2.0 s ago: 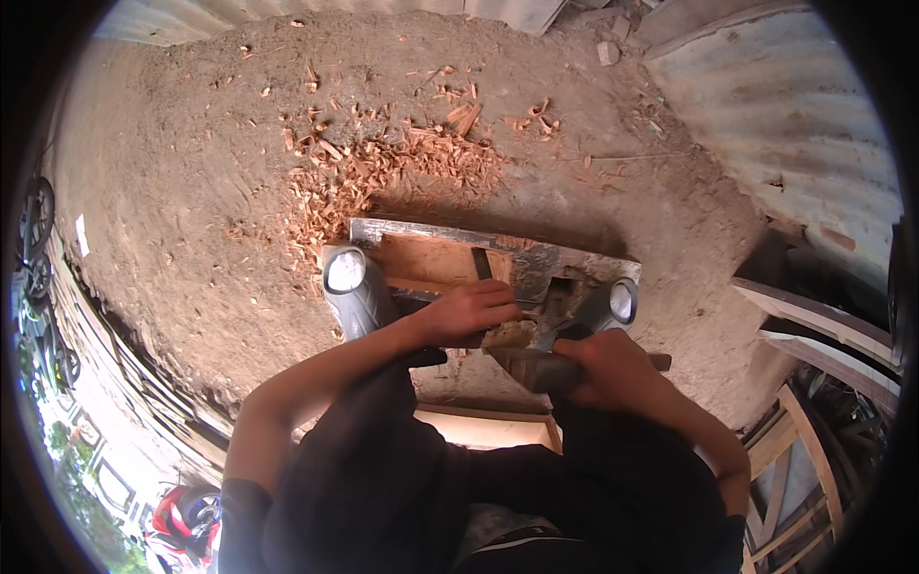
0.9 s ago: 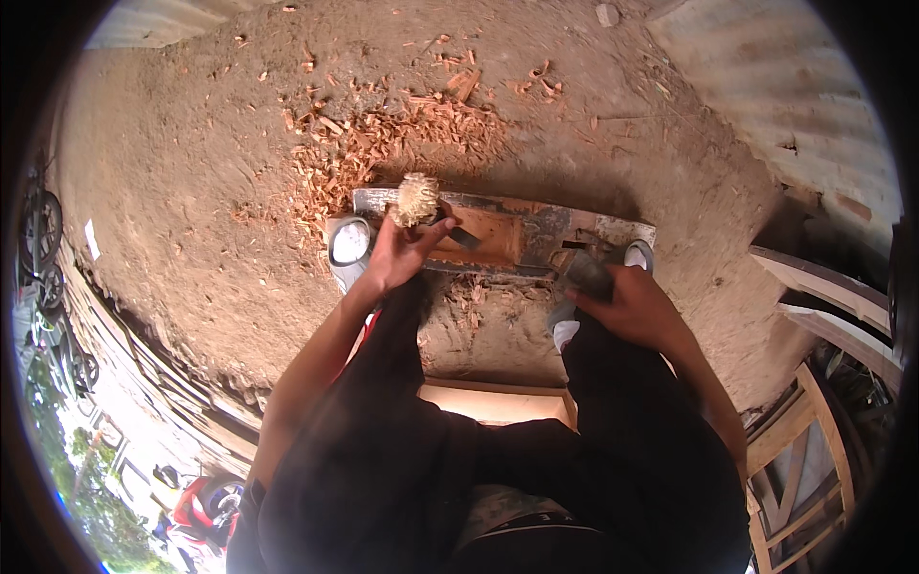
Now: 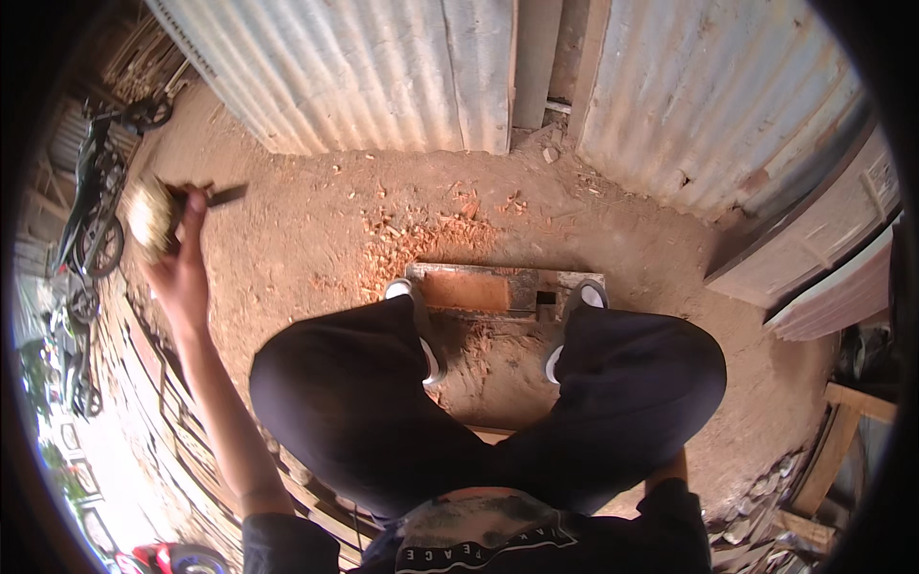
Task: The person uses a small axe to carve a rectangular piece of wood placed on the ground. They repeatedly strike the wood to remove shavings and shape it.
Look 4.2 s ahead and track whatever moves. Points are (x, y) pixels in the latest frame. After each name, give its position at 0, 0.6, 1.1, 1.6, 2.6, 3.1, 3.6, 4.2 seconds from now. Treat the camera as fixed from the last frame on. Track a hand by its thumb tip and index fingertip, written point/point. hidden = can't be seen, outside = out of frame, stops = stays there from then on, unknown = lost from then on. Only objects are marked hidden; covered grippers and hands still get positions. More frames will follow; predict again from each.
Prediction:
chisel with frayed wooden handle: (175, 208) (329, 105) (292, 100) (298, 94) (264, 125) (283, 115) (289, 111) (278, 111)
small axe: (632, 299) (634, 337) stops
rectangular wood block with carved recess: (505, 293) (505, 293) (487, 290) (488, 287) (524, 282) (533, 284) (483, 253) (459, 274)
left hand: (201, 197)/(192, 180) (353, 116)/(343, 116) (312, 77)/(301, 56) (321, 80)/(305, 61) (287, 106)/(280, 101) (314, 83)/(288, 67) (316, 77)/(298, 73) (305, 90)/(294, 84)
right hand: (634, 350)/(639, 350) (728, 248)/(732, 235) (504, 319)/(497, 260) (501, 327)/(477, 265) (526, 267)/(566, 239) (531, 244)/(591, 259) (456, 256)/(494, 203) (450, 304)/(432, 252)

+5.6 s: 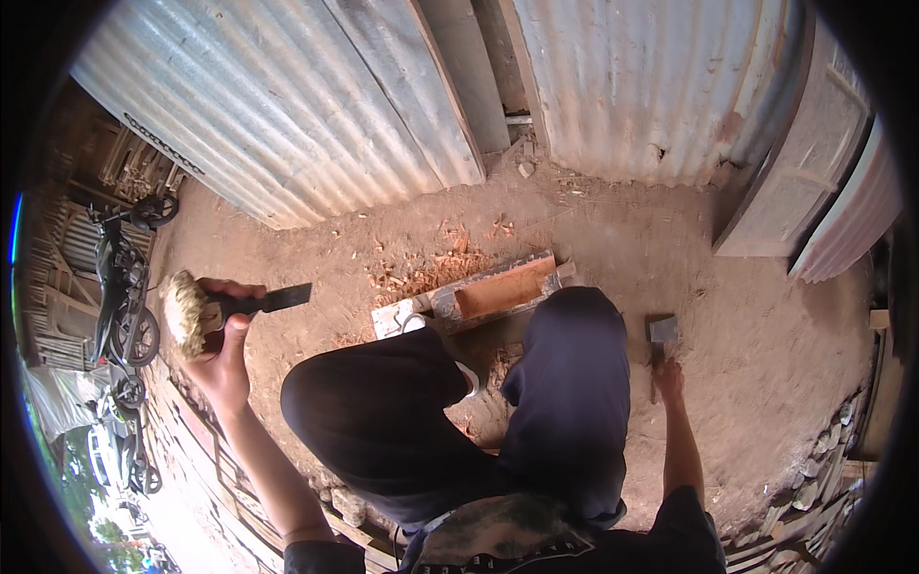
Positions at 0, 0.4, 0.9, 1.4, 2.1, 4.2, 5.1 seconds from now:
chisel with frayed wooden handle: (227, 306) (404, 246) (455, 283) (456, 293) (439, 325) (506, 318) (507, 295)
small axe: (659, 346) (661, 344) (663, 356) (662, 344) (596, 306) (500, 246) (498, 248)
left hand: (248, 308)/(222, 277) (416, 261)/(416, 241) (463, 277)/(467, 284) (465, 300)/(464, 289) (456, 325)/(453, 320) (511, 322)/(512, 303) (510, 302)/(507, 286)
right hand: (654, 369)/(670, 359) (647, 366)/(662, 368) (650, 366)/(667, 365) (656, 351)/(667, 362) (590, 329)/(598, 325) (508, 275)/(514, 267) (515, 278)/(518, 255)

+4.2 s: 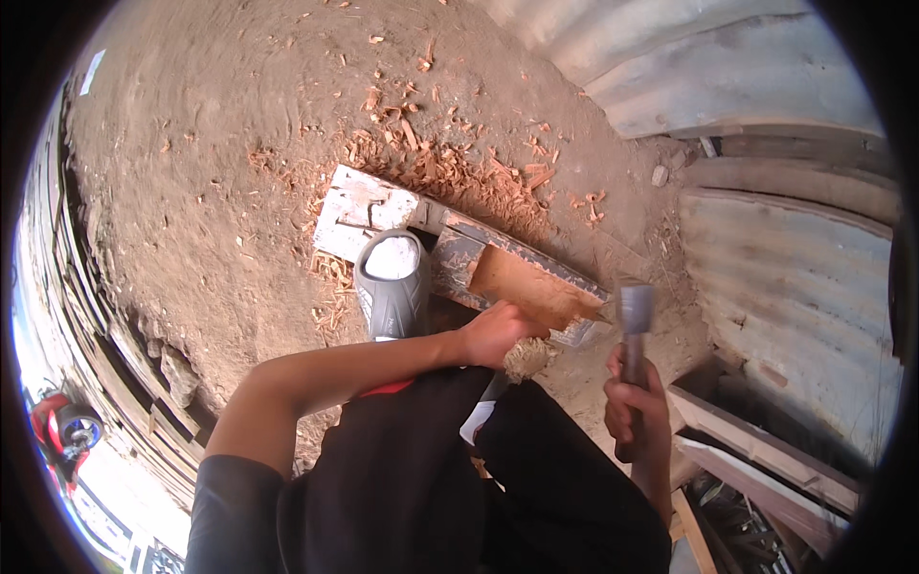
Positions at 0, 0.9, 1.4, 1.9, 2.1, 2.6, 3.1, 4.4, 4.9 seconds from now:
chisel with frayed wooden handle: (523, 349) (548, 327) (555, 318) (555, 318) (555, 310) (554, 305) (544, 314) (533, 341) (541, 347)
small axe: (633, 342) (644, 364) (637, 364) (689, 364) (689, 368) (604, 331) (596, 357) (592, 371) (628, 376)
left hand: (525, 362)/(543, 340) (545, 342)/(555, 314) (555, 333)/(555, 310) (546, 334)/(551, 307) (551, 327)/(551, 299) (550, 322)/(550, 292) (541, 330)/(554, 299) (512, 350)/(531, 339) (541, 369)/(550, 349)
right hand: (612, 396)/(614, 370) (606, 389)/(624, 348) (600, 389)/(617, 358) (650, 387)/(675, 342) (638, 381)/(660, 343) (596, 369)/(612, 333) (568, 382)/(582, 366) (567, 391)/(575, 376) (598, 395)/(606, 383)

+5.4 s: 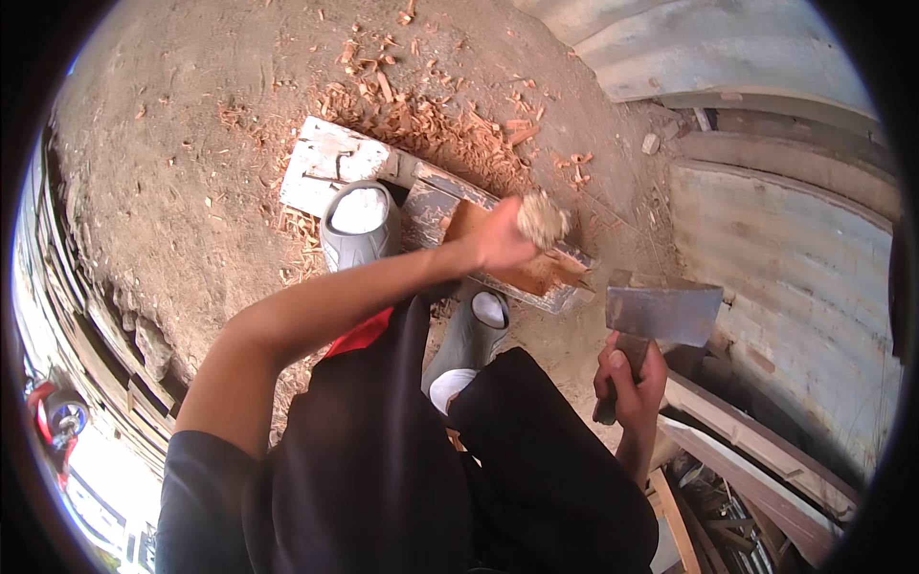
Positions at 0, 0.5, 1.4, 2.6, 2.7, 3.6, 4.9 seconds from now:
chisel with frayed wooden handle: (534, 225) (530, 219) (530, 213) (520, 234) (522, 237) (522, 255) (533, 263)
small axe: (646, 327) (697, 301) (612, 221) (597, 269) (622, 276) (618, 319) (631, 324)
left hand: (550, 248)/(554, 229) (551, 237)/(557, 214) (551, 233)/(557, 212) (528, 264)/(546, 234) (523, 266)/(538, 231) (513, 281)/(525, 234) (536, 294)/(555, 270)
right hand: (613, 352)/(612, 341) (661, 325)/(650, 310) (591, 264)/(591, 260) (591, 321)/(592, 306) (603, 328)/(601, 315) (577, 346)/(592, 327) (603, 341)/(608, 320)

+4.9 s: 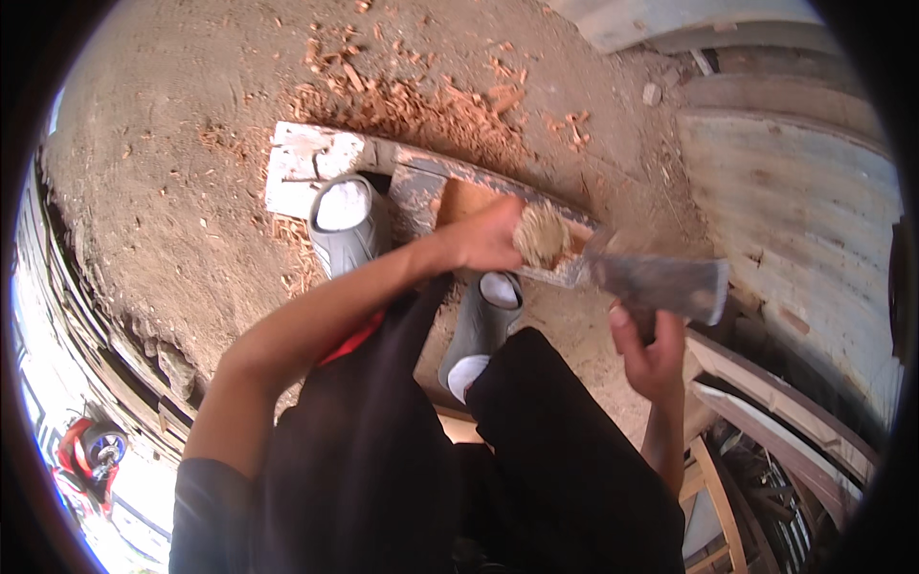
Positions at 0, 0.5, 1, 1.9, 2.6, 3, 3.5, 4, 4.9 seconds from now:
chisel with frayed wooden handle: (536, 237) (530, 265) (534, 281) (518, 294) (493, 294) (471, 289) (521, 238) (515, 198) (497, 171)
small axe: (648, 296) (625, 306) (659, 366) (585, 345) (576, 338) (581, 339) (616, 312) (690, 268) (562, 163)
left hand: (543, 270)/(561, 241) (530, 281)/(543, 255) (510, 288)/(535, 269) (508, 297)/(531, 283) (491, 318)/(508, 308) (465, 328)/(480, 320) (516, 262)/(526, 240) (536, 220)/(541, 189) (535, 200)/(545, 165)
right hand: (618, 317)/(622, 292) (602, 332)/(606, 310) (602, 367)/(607, 339) (566, 360)/(567, 338) (558, 361)/(562, 339) (559, 364)/(561, 348) (595, 335)/(594, 344) (662, 299)/(644, 267) (559, 208)/(563, 197)

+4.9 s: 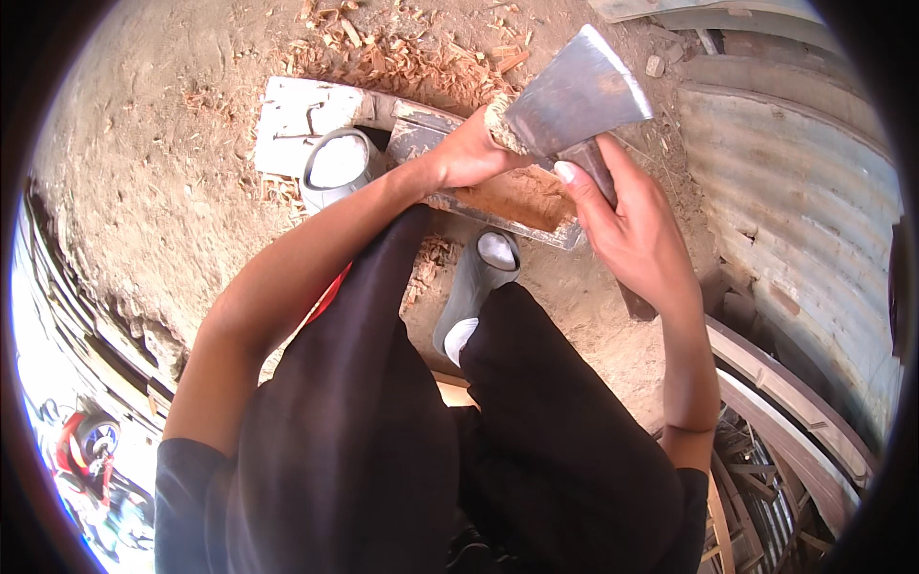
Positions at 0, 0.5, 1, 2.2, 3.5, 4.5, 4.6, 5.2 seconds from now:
chisel with frayed wooden handle: (501, 129) (506, 145) (506, 149) (493, 161) (492, 184) (456, 257) (458, 256) (490, 187)
small axe: (577, 122) (606, 112) (644, 147) (604, 197) (620, 219) (596, 262) (600, 263) (695, 266)
left hand: (540, 160)/(550, 126) (530, 172)/(540, 140) (528, 176)/(537, 143) (523, 192)/(527, 165) (502, 175)/(519, 168) (458, 284)/(466, 270) (456, 283)/(466, 271) (503, 192)/(520, 182)
right hand: (575, 167)/(576, 157) (592, 166)/(588, 148) (590, 189)/(592, 177) (576, 236)/(587, 210) (577, 259)/(589, 231) (580, 304)/(585, 281) (582, 304)/(587, 279) (621, 279)/(627, 257)

